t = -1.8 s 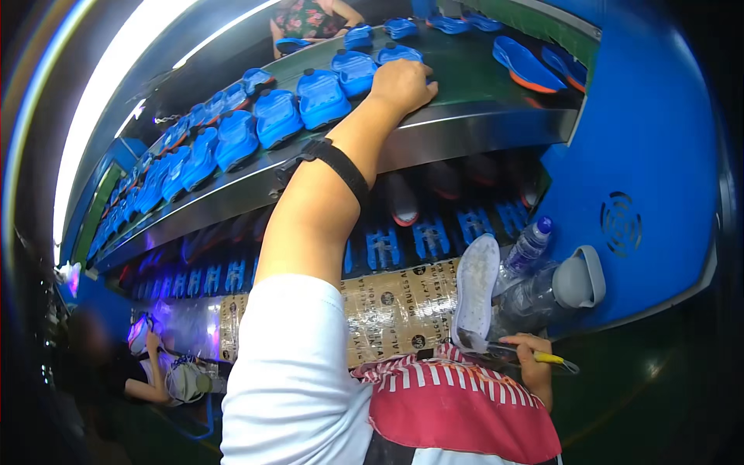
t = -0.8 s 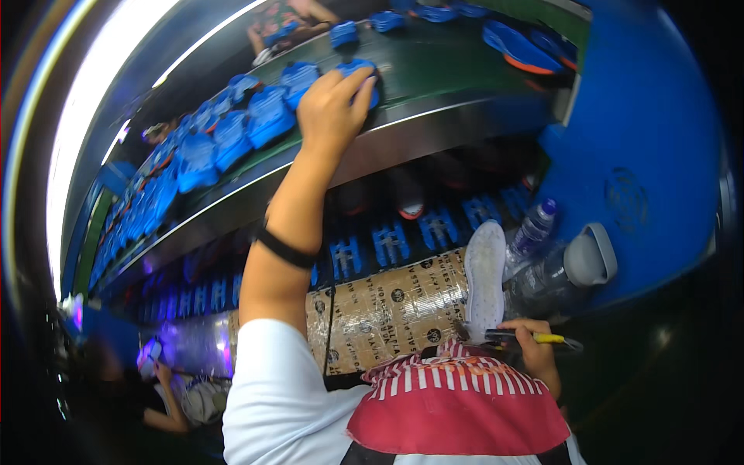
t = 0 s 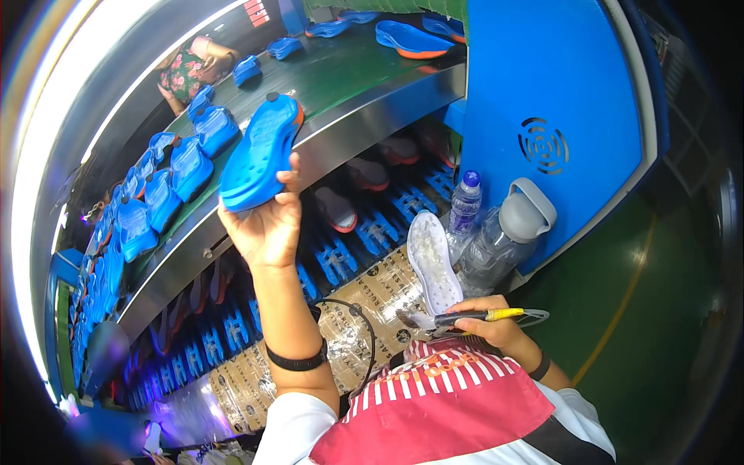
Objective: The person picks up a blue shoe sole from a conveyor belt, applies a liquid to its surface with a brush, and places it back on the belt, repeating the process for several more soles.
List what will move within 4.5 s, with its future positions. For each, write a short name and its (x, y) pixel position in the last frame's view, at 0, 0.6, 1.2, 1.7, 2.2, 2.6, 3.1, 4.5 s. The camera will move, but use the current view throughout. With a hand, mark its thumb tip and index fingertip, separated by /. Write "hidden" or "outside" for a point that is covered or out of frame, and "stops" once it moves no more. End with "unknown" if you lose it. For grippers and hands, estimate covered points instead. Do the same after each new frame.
brush with yellow and black handle: (463, 317) (454, 288) (413, 310) (384, 341) (388, 363) (388, 354) (405, 364) (405, 317)
blue shoe sole with orange trim: (263, 153) (352, 256) (364, 278) (331, 278) (290, 282) (363, 274) (374, 314) (341, 315)
left hand: (218, 194)/(268, 148) (336, 282)/(384, 264) (354, 309)/(387, 291) (328, 309)/(367, 282) (286, 314)/(336, 283) (327, 293)/(353, 290) (353, 309)/(361, 314) (313, 332)/(353, 315)
right hand: (459, 324)/(449, 313) (451, 292)/(443, 278) (398, 316)/(395, 298) (376, 343)/(369, 328) (385, 382)/(368, 366) (385, 369)/(372, 356) (398, 375)/(386, 369) (397, 325)/(390, 311)

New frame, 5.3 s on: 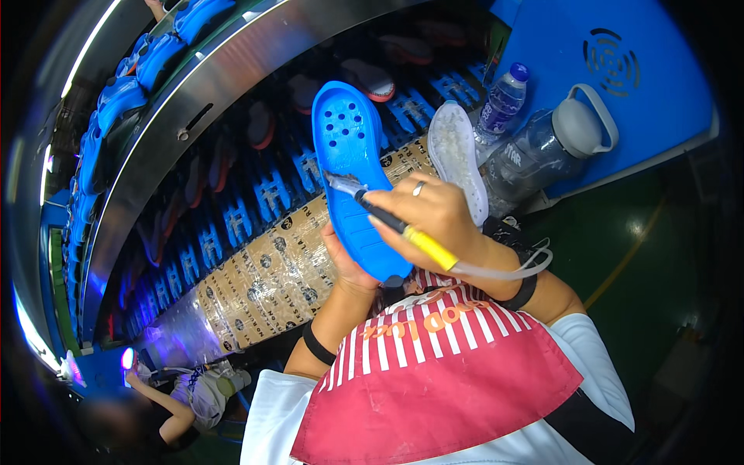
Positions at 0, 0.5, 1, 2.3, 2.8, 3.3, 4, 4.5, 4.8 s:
brush with yellow and black handle: (393, 221) (389, 268) (419, 253) (427, 290) (426, 239) (471, 227) (539, 236) (509, 230) (506, 230)
blue shoe sole with orange trim: (358, 180) (328, 167) (286, 161) (392, 227) (388, 220) (398, 200) hidden hidden hidden
left hand: (316, 221)/(357, 191) (299, 214)/(354, 170) (256, 221)/(311, 159) (359, 188)/(380, 203) (347, 203)/(376, 202) (359, 196)/(388, 193) outside outside outside
right hand: (382, 218)/(376, 196) (378, 278)/(364, 260) (409, 273)/(393, 250) (415, 296)/(400, 290) (419, 251)/(412, 231) (455, 233)/(455, 212) (523, 240)/(530, 215) (498, 241)/(500, 219) (493, 240)/(494, 218)

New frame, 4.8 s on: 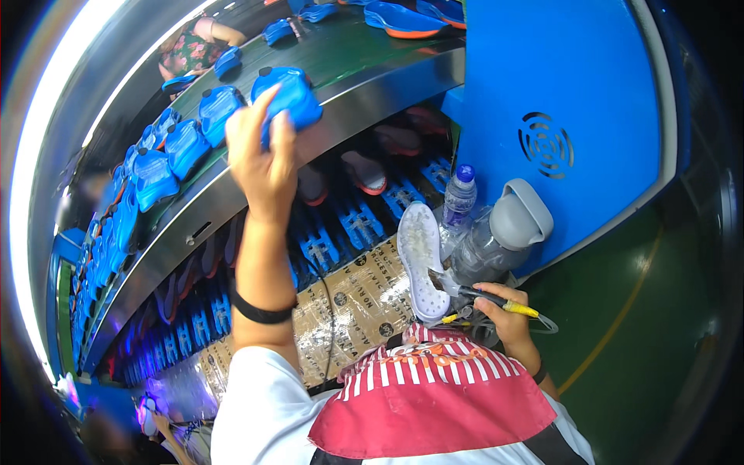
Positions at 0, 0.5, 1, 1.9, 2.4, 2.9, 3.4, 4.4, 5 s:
brush with yellow and black handle: (484, 295) (482, 295) (500, 276) (421, 314) (413, 303) (424, 331) (410, 330) (427, 307) (406, 268)
blue shoe sole with orange trim: (287, 99) (302, 113) (367, 198) (367, 240) (325, 246) (393, 250) (396, 291) (351, 305) (368, 272)
left hand: (272, 118)/(264, 94) (266, 145)/(323, 111) (349, 214)/(397, 205) (354, 263)/(400, 260) (322, 264)/(367, 246) (356, 258)/(374, 265) (381, 279)/(383, 292) (315, 313)/(358, 304) (336, 293)/(376, 275)
right hand: (475, 304)/(475, 289) (474, 300)/(472, 285) (491, 280)/(489, 266) (412, 315)/(408, 298) (408, 315)/(401, 293) (414, 339)/(404, 328) (406, 336)/(398, 326) (424, 318)/(416, 303) (400, 269)/(399, 253)

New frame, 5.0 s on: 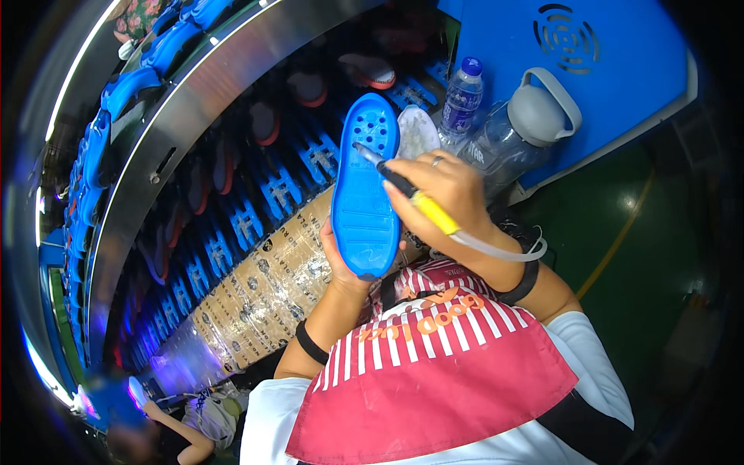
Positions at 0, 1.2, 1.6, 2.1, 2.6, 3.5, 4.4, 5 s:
brush with yellow and black handle: (405, 186) (392, 247) (394, 246) (395, 272) (407, 291) (408, 255) (503, 215) (505, 221)
blue shoe sole with orange trim: (366, 186) (312, 162) (309, 156) (386, 174) (387, 230) (386, 228) outside outside
left hand: (326, 215)/(375, 190) (278, 209)/(327, 161) (266, 207)/(317, 156) (293, 195)/(338, 170) (338, 198)/(366, 210) (332, 220)/(365, 212) (221, 12)/outside outside
right hand: (397, 188)/(395, 166) (382, 267)/(365, 242) (387, 263)/(373, 240) (389, 287)/(373, 269) (400, 303)/(381, 296) (400, 266)/(394, 249) (489, 224)/(490, 201) (491, 229)/(488, 208)

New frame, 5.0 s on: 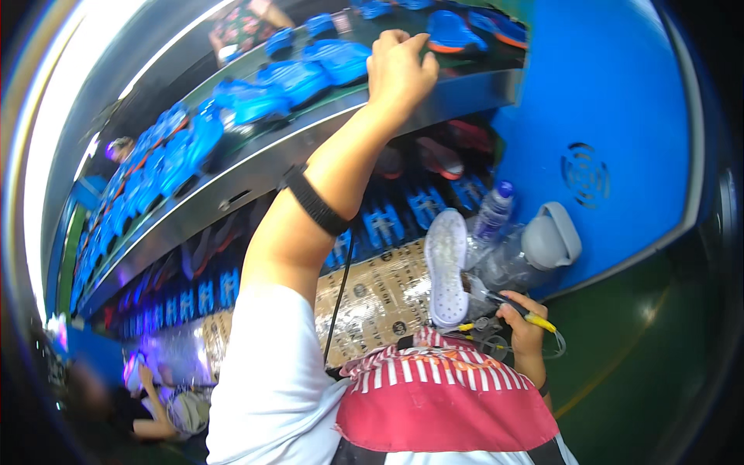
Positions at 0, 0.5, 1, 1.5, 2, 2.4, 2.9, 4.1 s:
brush with yellow and black handle: (511, 305) (513, 305) (498, 309) (484, 316) (488, 325) (491, 327) (489, 322) (450, 293)
blue shoe sole with orange trim: (343, 60) (323, 56) (269, 85) (263, 89) (248, 95) (236, 100) (272, 139) (421, 268)
blue shoe sole with orange trim: (296, 79) (285, 86) (214, 127) (197, 130) (193, 128) (181, 137) (206, 130) (206, 130)
blue shoe sole with orange trim: (252, 101) (251, 106) (181, 174) (176, 176) (168, 175) (158, 183) (179, 173) (179, 173)
left hand: (432, 58)/(422, 35) (374, 72)/(368, 69) (297, 95)/(292, 86) (266, 111)/(257, 102) (253, 124)/(244, 111) (238, 121)/(232, 108) (240, 175)/(250, 168) (404, 290)/(434, 287)
right hand: (502, 308)/(502, 295) (503, 307)/(506, 294) (491, 312)/(492, 300) (479, 320)/(477, 309) (480, 327)/(480, 316) (483, 328)/(482, 320) (483, 325)/(480, 315) (442, 294)/(443, 277)

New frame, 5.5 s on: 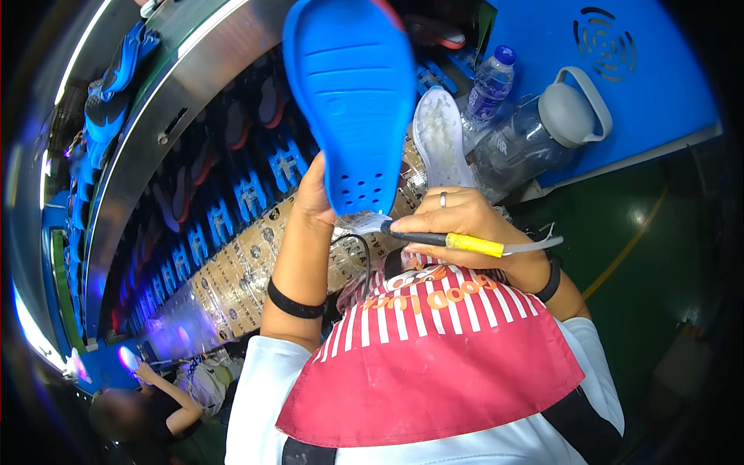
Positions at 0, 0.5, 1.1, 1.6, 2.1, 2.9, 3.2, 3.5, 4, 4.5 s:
brush with yellow and black handle: (421, 237) (433, 257) (439, 260) (456, 225) (425, 187) (377, 237) (380, 233) (396, 227) (386, 259) (405, 274)
blue shoe sole with orange trim: (352, 105) (412, 182) (384, 199) (348, 197) (368, 180) (353, 165) (343, 153) (312, 150) (292, 138) (298, 140)
left hand: (321, 139)/(382, 138) (384, 167)/(393, 191) (358, 187)/(369, 200) (302, 206)/(351, 189) (318, 199)/(373, 177) (316, 208)/(362, 175) (307, 196)/(357, 161) (279, 196)/(336, 147) (254, 193)/(317, 138) (246, 185)/(323, 135)
right hand: (413, 247)/(402, 224) (424, 272)/(408, 259) (432, 270)/(420, 257) (448, 237)/(442, 214) (405, 192)/(403, 170) (369, 233)/(359, 216) (370, 242)/(363, 220) (380, 244)/(371, 213) (375, 278)/(360, 253) (391, 289)/(372, 267)

